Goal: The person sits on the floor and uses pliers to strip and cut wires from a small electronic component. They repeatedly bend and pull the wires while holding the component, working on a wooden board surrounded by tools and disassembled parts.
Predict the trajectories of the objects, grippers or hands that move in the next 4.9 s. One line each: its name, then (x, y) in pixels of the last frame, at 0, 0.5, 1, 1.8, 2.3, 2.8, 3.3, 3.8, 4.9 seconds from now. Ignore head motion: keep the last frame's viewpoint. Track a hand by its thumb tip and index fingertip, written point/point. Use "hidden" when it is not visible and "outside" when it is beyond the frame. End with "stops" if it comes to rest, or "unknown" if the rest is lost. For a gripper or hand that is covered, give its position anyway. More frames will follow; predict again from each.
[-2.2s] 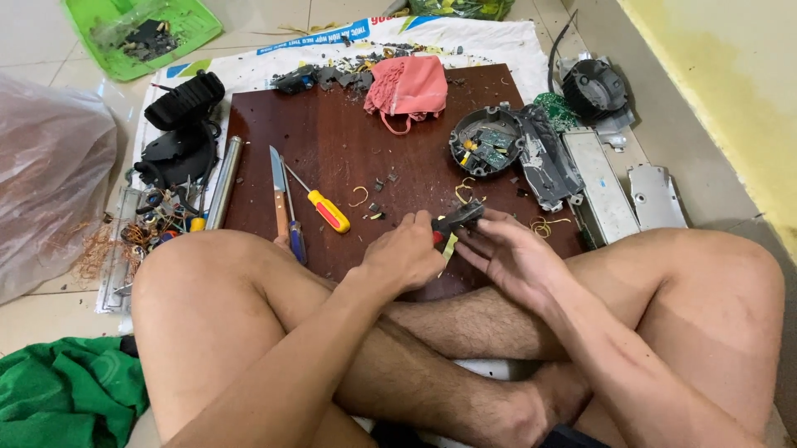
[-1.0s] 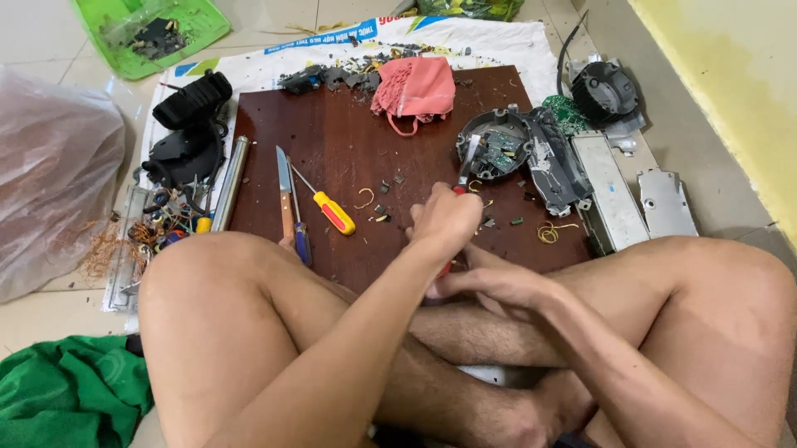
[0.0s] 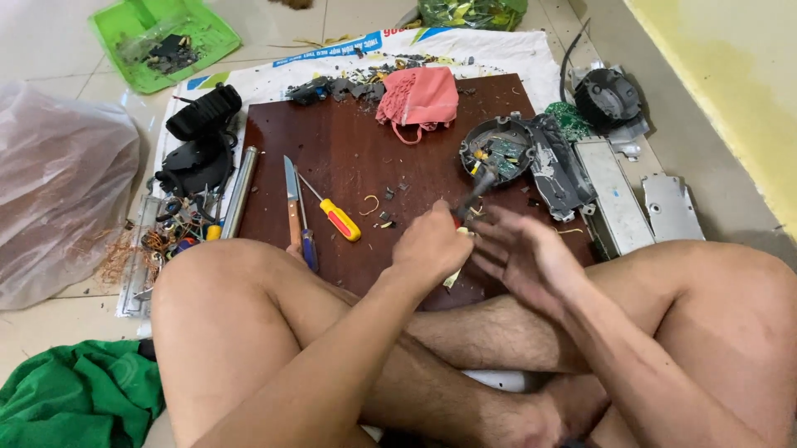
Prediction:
red and black handled pliers: (456, 217) (441, 239) (446, 236) (449, 233) (469, 204) (463, 207) (472, 211) (439, 230) (437, 252)
small black electronic component: (486, 177) (483, 218) (487, 217) (474, 203) (483, 160) (478, 159) (485, 167) (488, 216) (487, 241)
left hand: (458, 240)/(445, 223) (440, 260)/(432, 245) (448, 258)/(434, 239) (456, 250)/(431, 245) (471, 233)/(463, 222) (465, 232)/(461, 220) (473, 235)/(472, 229) (424, 248)/(423, 228) (420, 282)/(429, 246)
right hand: (501, 216)/(483, 201) (502, 216)/(499, 223) (502, 218)/(497, 219) (476, 242)/(468, 224) (420, 303)/(432, 238) (421, 294)/(441, 238) (422, 292)/(431, 251) (513, 207)/(487, 211) (487, 247)/(482, 246)

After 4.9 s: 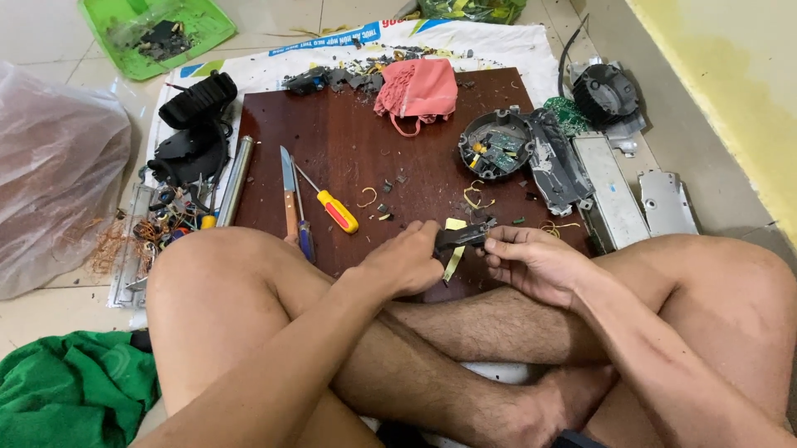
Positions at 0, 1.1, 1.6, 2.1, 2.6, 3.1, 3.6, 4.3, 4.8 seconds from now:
red and black handled pliers: (438, 243) (411, 227) (371, 255) (371, 255) (408, 240) (447, 229) stops
small black electronic component: (488, 233) (490, 216) (462, 239) (458, 239) (488, 218) (493, 211) (493, 218) (494, 222) (488, 228)
left hand: (420, 272)/(430, 237) (413, 251)/(410, 228) (454, 245)/(451, 223) (456, 250)/(449, 225) (390, 251)/(384, 242) (431, 267)/(437, 224) (419, 265)/(429, 218) (425, 267)/(428, 237) (423, 264)/(436, 211)
right hand: (488, 239)/(482, 238) (495, 216)/(494, 212) (465, 254)/(467, 241) (466, 238)/(462, 230) (496, 218)/(495, 210) (497, 213)/(499, 202) (495, 226)/(504, 195) (508, 213)/(505, 205) (489, 223)/(499, 214)

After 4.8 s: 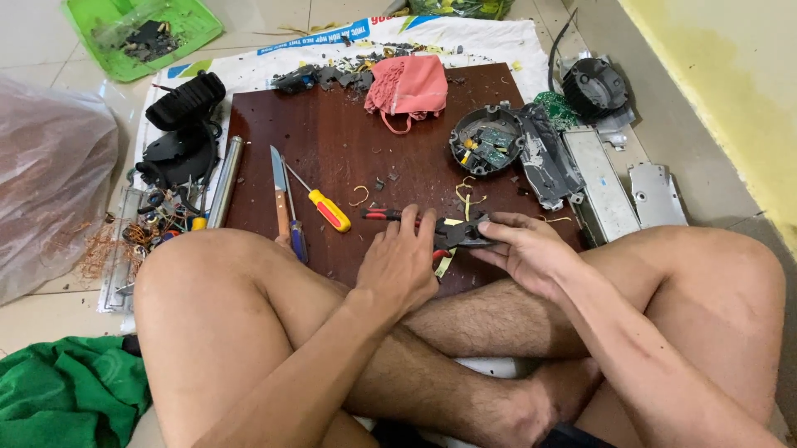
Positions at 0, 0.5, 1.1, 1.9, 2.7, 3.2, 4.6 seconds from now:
red and black handled pliers: (437, 234) (428, 225) (456, 203) (457, 196) (429, 215) (419, 229) (372, 250)
small black electronic component: (479, 228) (466, 201) (474, 160) (470, 149) (461, 187) (493, 224) (454, 232)
left hand: (415, 265)/(427, 212) (427, 245)/(414, 231) (456, 230)/(451, 219) (463, 223)/(453, 203) (419, 240)/(416, 223) (407, 253)/(412, 230) (456, 234)/(450, 236)
right hand: (481, 223)/(491, 214) (492, 216)/(488, 208) (422, 289)/(422, 242) (417, 279)/(409, 253) (471, 223)/(461, 212) (506, 211)/(482, 213) (462, 235)/(460, 219)

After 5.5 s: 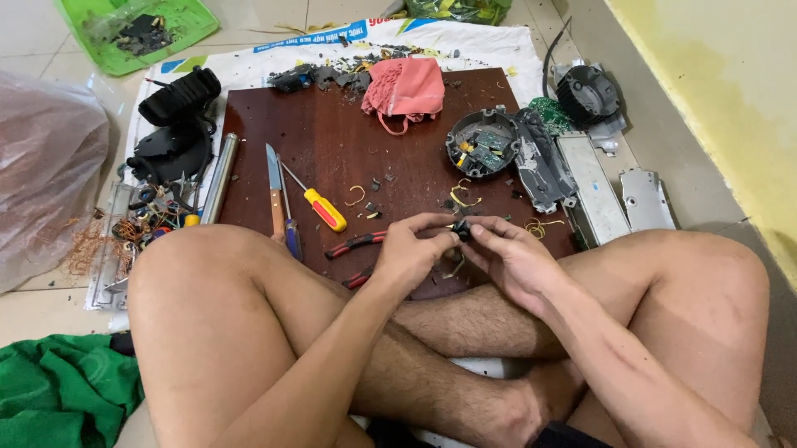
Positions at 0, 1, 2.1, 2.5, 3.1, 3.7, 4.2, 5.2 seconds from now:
red and black handled pliers: (372, 251) (372, 251) (372, 251) (372, 251) (395, 238) (406, 220) (423, 232) (435, 239)
small black electronic component: (461, 230) (451, 238) (451, 234) (454, 233) (475, 217) (495, 216) (483, 216) (476, 220)
left hand: (457, 241)/(455, 220) (436, 241)/(440, 233) (462, 251)/(455, 234) (449, 249)/(446, 230) (386, 244)/(374, 229) (391, 236)/(392, 222) (408, 263)/(411, 224) (422, 272)/(424, 243)
right hand: (474, 227)/(465, 219) (456, 239)/(449, 230) (461, 231)/(458, 235) (459, 231)/(456, 231) (484, 216)/(480, 207) (506, 209)/(496, 213) (497, 205)/(490, 221) (479, 226)/(483, 216)

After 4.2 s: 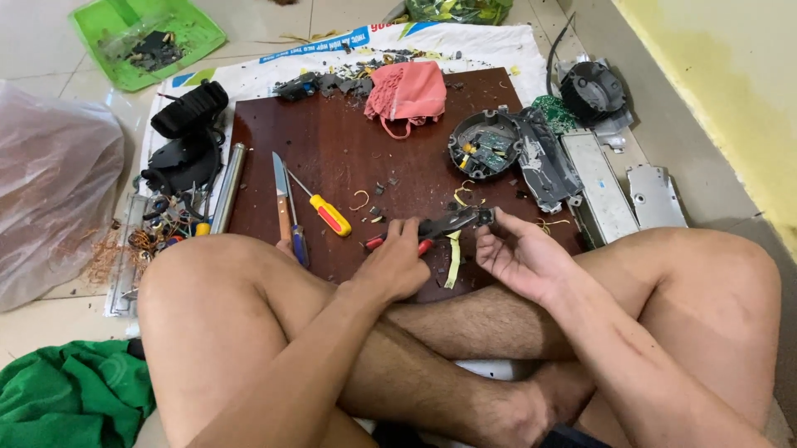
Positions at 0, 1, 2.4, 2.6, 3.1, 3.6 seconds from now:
small black electronic component: (486, 217) (479, 221) (479, 220) (476, 220) (471, 227) (468, 229)
left hand: (412, 264)/(415, 226) (426, 274)/(428, 245) (424, 269)/(426, 235) (420, 268)/(420, 244) (415, 257)/(418, 218) (415, 259)/(416, 237)
right hand: (500, 206)/(494, 221) (482, 227)/(486, 217) (480, 228)/(482, 215) (494, 218)/(485, 213) (474, 222)/(478, 226) (470, 224)/(471, 226)

